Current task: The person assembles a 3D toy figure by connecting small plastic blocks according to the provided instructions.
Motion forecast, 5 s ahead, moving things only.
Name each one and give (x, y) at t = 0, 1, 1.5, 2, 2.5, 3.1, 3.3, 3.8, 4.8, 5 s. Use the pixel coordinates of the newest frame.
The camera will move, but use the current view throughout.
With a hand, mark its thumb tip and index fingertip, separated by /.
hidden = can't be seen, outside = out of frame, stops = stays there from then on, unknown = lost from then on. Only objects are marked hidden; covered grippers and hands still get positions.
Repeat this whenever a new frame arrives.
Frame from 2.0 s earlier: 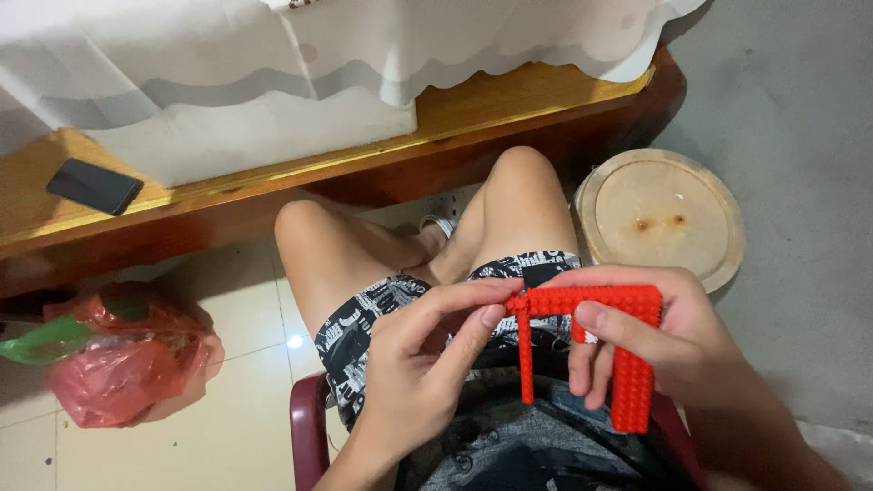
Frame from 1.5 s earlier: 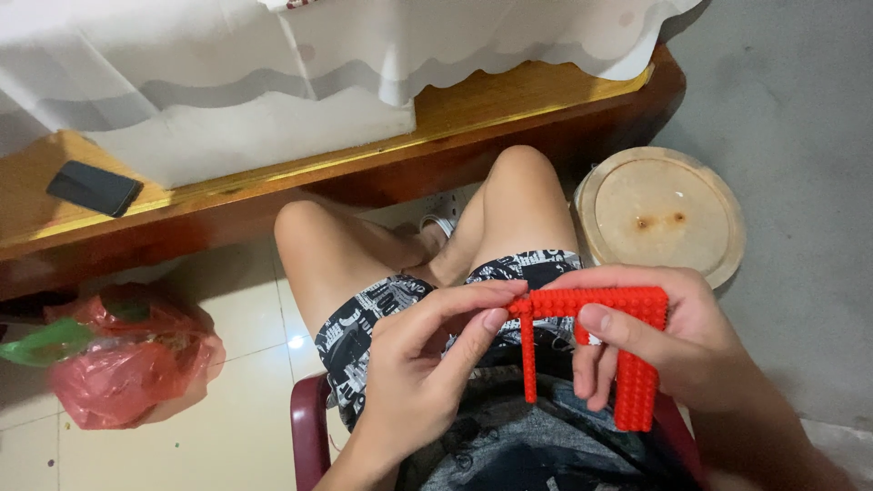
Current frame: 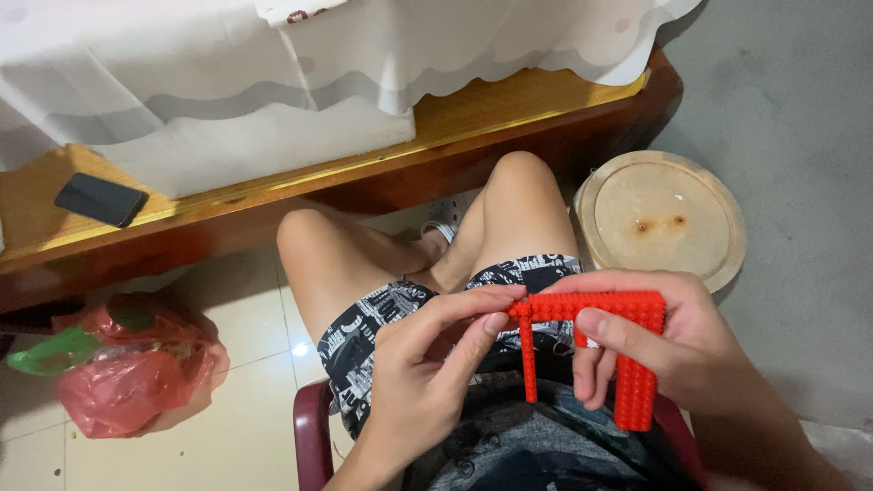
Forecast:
red F-shaped block assembly: (603, 311) (604, 312) (603, 306) (601, 305) (595, 341) (557, 386) (560, 388) (565, 386) (602, 346) (613, 306)
left hand: (498, 319)/(508, 302) (500, 324)/(513, 310) (497, 325)/(509, 309) (495, 322)/(505, 310) (518, 377)/(537, 352) (528, 412)/(529, 379) (536, 418)/(533, 384) (538, 409)/(533, 378) (531, 374)/(533, 349) (521, 316)/(524, 321)
right hand: (578, 319)/(540, 302) (580, 325)/(540, 304) (578, 319)/(538, 302) (577, 316)/(539, 299) (553, 380)/(548, 326) (541, 404)/(558, 367) (541, 407)/(556, 367) (551, 408)/(550, 361) (551, 369)/(542, 340) (553, 331)/(536, 330)

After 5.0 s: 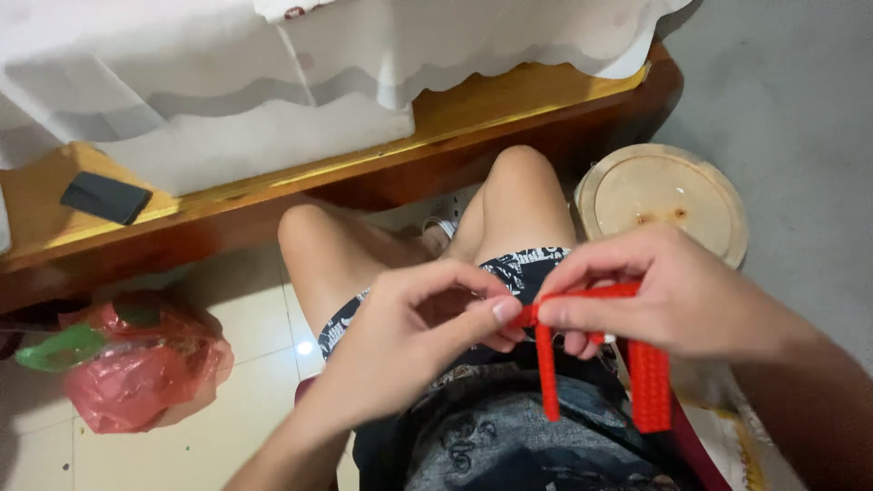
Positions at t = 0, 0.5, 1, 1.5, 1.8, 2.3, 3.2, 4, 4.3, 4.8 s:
red F-shaped block assembly: (604, 296) (610, 292) (609, 295) (623, 291) (638, 310) (642, 321) (636, 319) (593, 369) (598, 377) (605, 376)
left hand: (512, 306)/(516, 312) (507, 305)/(513, 316) (513, 313)/(515, 326) (516, 307)/(537, 298) (531, 349)/(543, 302) (521, 343)/(541, 321) (537, 332)/(543, 321) (567, 398)/(579, 333) (573, 404)/(585, 351) (554, 405)/(575, 352)
right hand: (546, 323)/(530, 322) (542, 308)/(540, 322) (538, 315)/(533, 330) (563, 308)/(552, 306) (578, 325)/(570, 319) (572, 329)/(568, 337) (564, 334)/(552, 330) (580, 399)/(585, 347) (597, 397)/(595, 356) (583, 408)/(592, 351)

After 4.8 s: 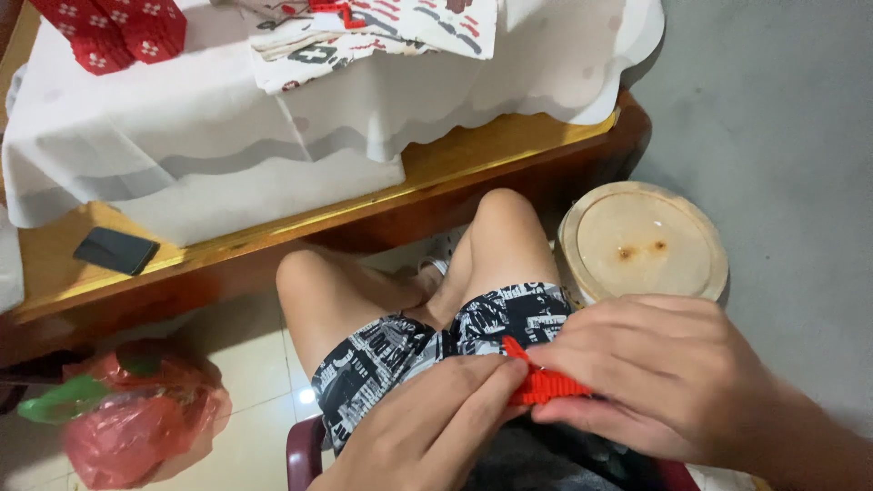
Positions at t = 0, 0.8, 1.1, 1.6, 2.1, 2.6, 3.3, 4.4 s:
red F-shaped block assembly: (548, 385) (532, 396) (531, 392) (540, 398) (540, 393) (529, 379) (508, 379) (497, 383)
left hand: (502, 412)/(518, 363) (519, 412)/(519, 381) (517, 408)/(511, 364) (536, 405)/(529, 372) (534, 398)/(533, 363) (523, 396)/(510, 359) (495, 398)/(489, 353) (490, 407)/(472, 361)
right hand: (534, 417)/(539, 364) (537, 417)/(533, 379) (547, 406)/(530, 371) (561, 417)/(541, 385) (560, 415)/(541, 381) (544, 393)/(528, 357) (510, 389)/(505, 366) (517, 393)/(501, 365)

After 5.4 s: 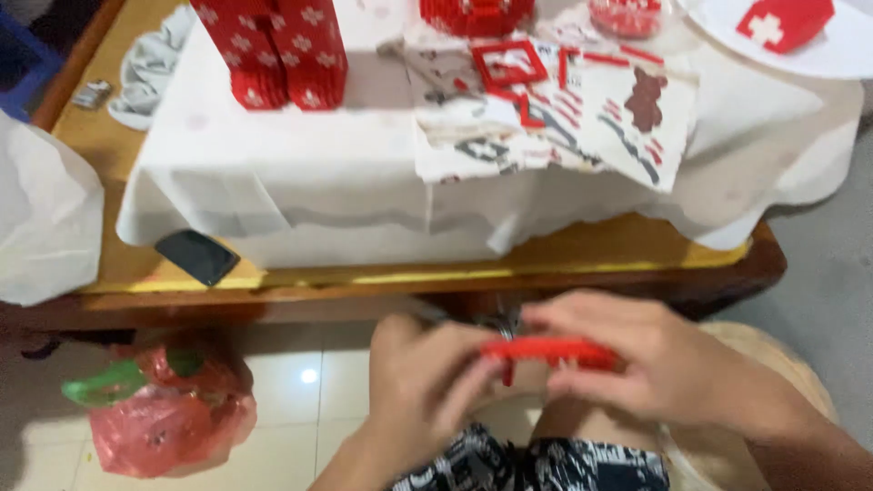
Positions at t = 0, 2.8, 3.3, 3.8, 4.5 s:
red F-shaped block assembly: (557, 353) (406, 104) (406, 104) (404, 113) (494, 218)
left hand: (500, 354)/(506, 355) (274, 2)/(283, 3) unknown

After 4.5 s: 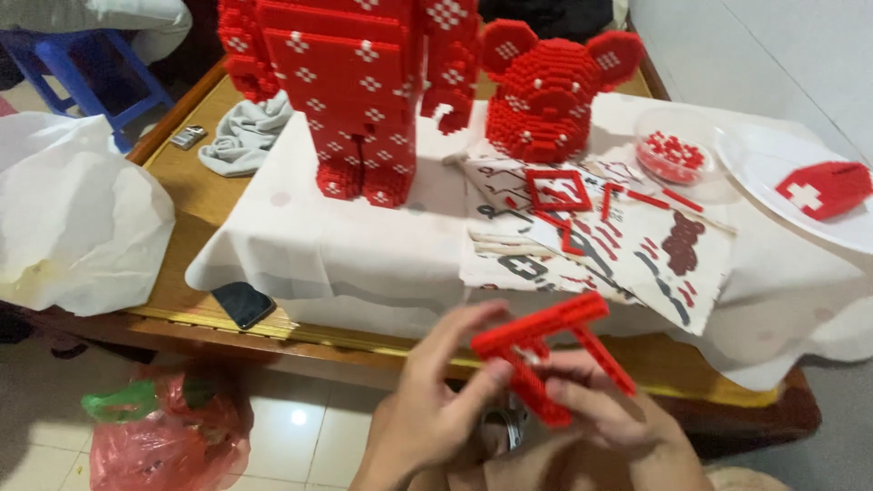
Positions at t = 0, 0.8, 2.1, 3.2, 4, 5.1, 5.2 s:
red F-shaped block assembly: (537, 341) outside outside (501, 446) (454, 405) (545, 376) (537, 375)
short red block strip: (551, 220) (551, 220) (551, 220) (551, 220) (553, 211) (604, 409) (596, 407)
left hand: (500, 362)/(498, 311) outside/(710, 479) outside (494, 431)/(507, 423) (438, 390)/(457, 381) (584, 419)/(582, 403) (575, 418)/(575, 403)
right hand: (549, 383)/(519, 371) outside/(731, 489) outside (609, 336)/(596, 322) (562, 224)/(560, 218) (627, 420)/(610, 406) (617, 415)/(606, 401)

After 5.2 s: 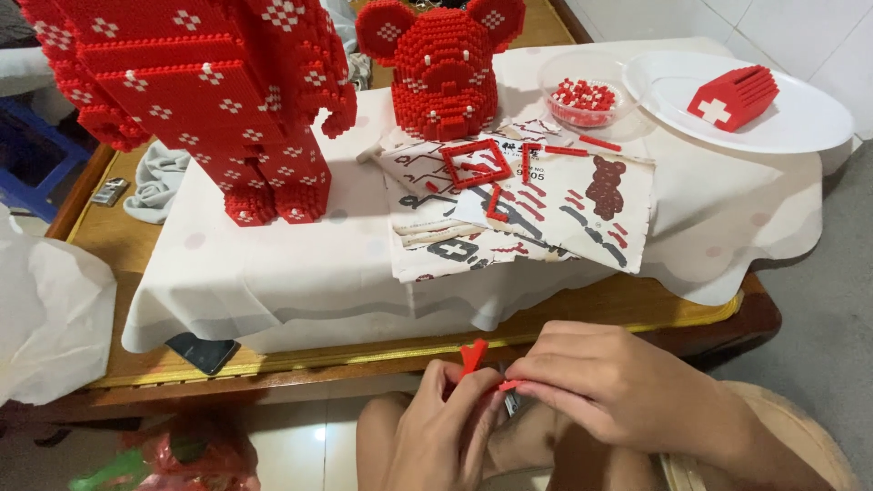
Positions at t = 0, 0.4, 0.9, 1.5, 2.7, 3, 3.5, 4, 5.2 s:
red F-shaped block assembly: (471, 361) (466, 385) (450, 389) (443, 387) (429, 433) (432, 435) (477, 457) (474, 453) (471, 451)
short red block strip: (510, 386) (501, 393) (485, 392) (480, 394) (460, 201) stops
tiny red block piece: hidden hidden hidden hidden hidden hidden (532, 399) (550, 433) (532, 428)
left hand: (499, 400)/(502, 383) (497, 407)/(498, 396) (481, 408)/(482, 398) (477, 404)/(478, 380) (416, 375)/(435, 397) (424, 380)/(441, 391) (477, 422)/(492, 381) (502, 460)/(516, 403) (497, 465)/(530, 408)
right hand: (516, 394)/(509, 382) (506, 399)/(501, 389) (487, 395)/(487, 387) (485, 400)/(486, 389) (458, 209)/(457, 201) (450, 332)/(432, 311) (550, 400)/(541, 395) (567, 442)/(564, 427) (542, 425)/(532, 418)

